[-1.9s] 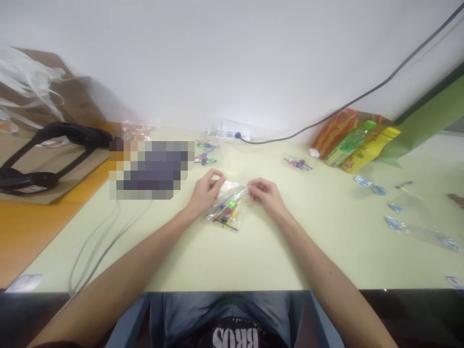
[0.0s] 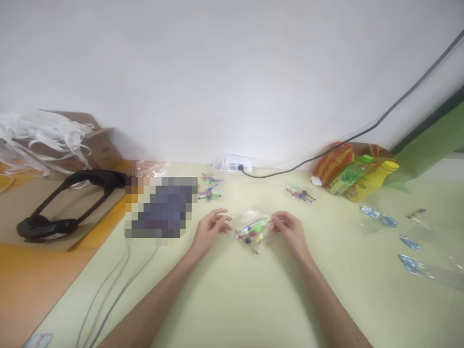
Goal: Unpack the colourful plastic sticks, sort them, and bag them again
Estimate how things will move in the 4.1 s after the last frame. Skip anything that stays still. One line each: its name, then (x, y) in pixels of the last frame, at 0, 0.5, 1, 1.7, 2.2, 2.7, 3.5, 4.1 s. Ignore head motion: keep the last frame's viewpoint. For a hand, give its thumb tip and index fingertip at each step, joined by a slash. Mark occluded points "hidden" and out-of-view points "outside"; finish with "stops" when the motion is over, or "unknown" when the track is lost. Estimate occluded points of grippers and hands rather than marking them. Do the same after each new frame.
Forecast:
clear bag of assorted colourful sticks: (253, 231) (292, 207) (296, 209) stops
clear bag of purple, blue and green sticks: (210, 194) (210, 194) (209, 198) (230, 231) (234, 233) (235, 232) (234, 228) (237, 230)
left hand: (228, 217)/(228, 213) (224, 224)/(230, 214) (225, 215)/(225, 207) (238, 248)/(237, 217) (243, 250)/(240, 218) (236, 246)/(236, 219) (235, 240)/(236, 219) (238, 242)/(237, 216)
right hand: (272, 219)/(273, 221) (309, 217)/(318, 220) (320, 221)/(325, 223) (272, 232)/(271, 229) (246, 248)/(243, 236) (252, 241)/(249, 235) (250, 230)/(252, 232) (255, 234)/(255, 238)

